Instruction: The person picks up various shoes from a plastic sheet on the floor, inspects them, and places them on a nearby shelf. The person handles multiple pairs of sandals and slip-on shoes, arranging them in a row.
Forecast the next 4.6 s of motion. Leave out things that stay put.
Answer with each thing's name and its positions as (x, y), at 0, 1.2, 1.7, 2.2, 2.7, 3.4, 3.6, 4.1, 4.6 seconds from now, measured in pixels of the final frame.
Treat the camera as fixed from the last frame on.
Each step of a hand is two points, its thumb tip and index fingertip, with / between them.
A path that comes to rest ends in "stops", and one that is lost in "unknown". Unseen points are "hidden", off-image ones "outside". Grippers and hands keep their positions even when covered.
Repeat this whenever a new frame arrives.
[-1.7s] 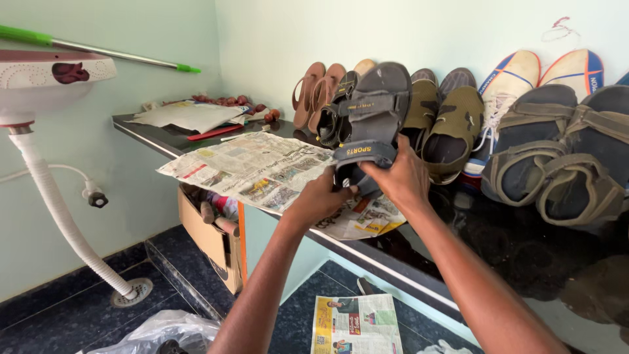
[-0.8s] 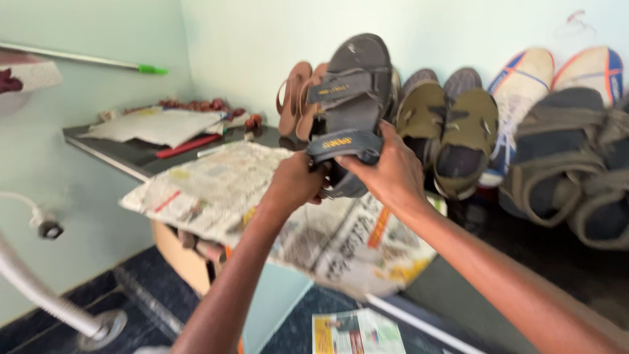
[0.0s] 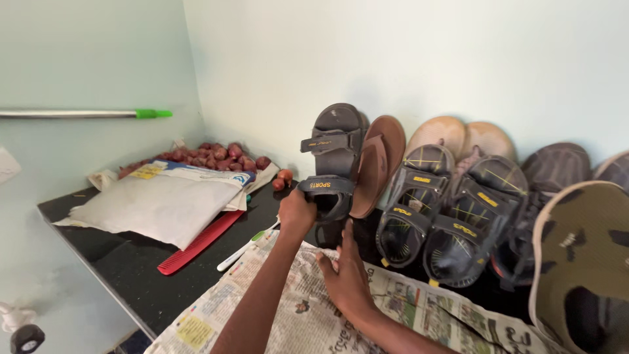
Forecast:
left hand: (311, 199)/(305, 197) (300, 192)/(298, 189) (304, 200)/(289, 184) (306, 198)/(293, 169) (303, 196)/(293, 168) (288, 171)/(271, 158) (294, 178)/(277, 161) (292, 229)/(270, 208) outside
right hand: (318, 255)/(352, 222) (314, 226)/(341, 199) (313, 229)/(339, 200) (312, 228)/(341, 201) (313, 226)/(341, 199) (309, 212)/(319, 224) (300, 217)/(311, 227) (293, 280)/(308, 278) outside

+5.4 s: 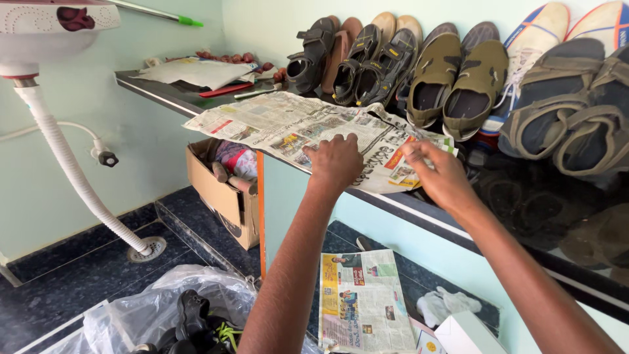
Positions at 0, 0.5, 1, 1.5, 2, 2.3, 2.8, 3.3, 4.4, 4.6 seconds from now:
left hand: (353, 155)/(349, 146) (364, 151)/(352, 156) (309, 164)/(304, 155) (233, 287)/(232, 281) outside outside outside outside outside outside
right hand: (404, 152)/(403, 152) (429, 143)/(421, 147) (431, 147)/(436, 134) (341, 240)/(343, 234) outside outside outside outside outside outside

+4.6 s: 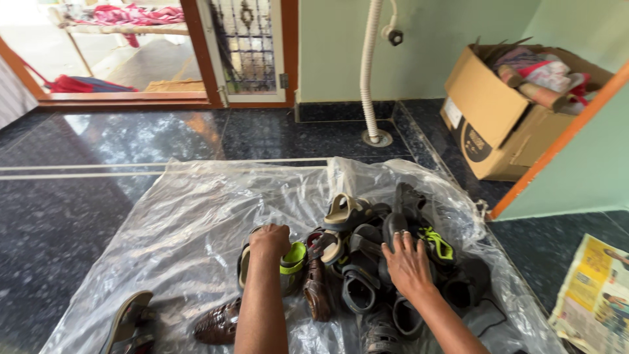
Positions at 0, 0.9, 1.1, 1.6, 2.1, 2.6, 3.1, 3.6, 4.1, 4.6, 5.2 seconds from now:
dark grey SPORTS strap sandal: (363, 268) (363, 268) (363, 268) (372, 264) (379, 247) (442, 201) (606, 231) (621, 259) outside outside outside
left hand: (286, 247)/(283, 240) (358, 240)/(362, 233) (368, 243)/(371, 242) (371, 252)/(372, 248) (383, 233)/(376, 221) (446, 196)/(435, 181) (585, 188)/(584, 189) (603, 206)/(579, 179) (595, 181)/(584, 174) (597, 196)/outside (615, 211)/outside
right hand: (391, 259)/(386, 241) (409, 299)/(413, 273) (409, 302)/(414, 271) (406, 306)/(415, 277) (412, 312)/(423, 280) (456, 230)/(465, 212) (610, 225)/(605, 233) (621, 247)/(610, 263) outside/(617, 220) outside outside

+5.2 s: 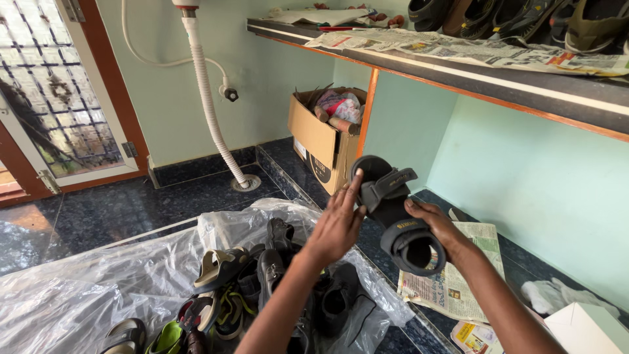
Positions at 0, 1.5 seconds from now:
dark grey SPORTS strap sandal: (395, 214) (409, 184)
left hand: (363, 206)/(358, 170) (375, 220)/(370, 201)
right hand: (405, 202)/(398, 214) (423, 187)/(420, 189)

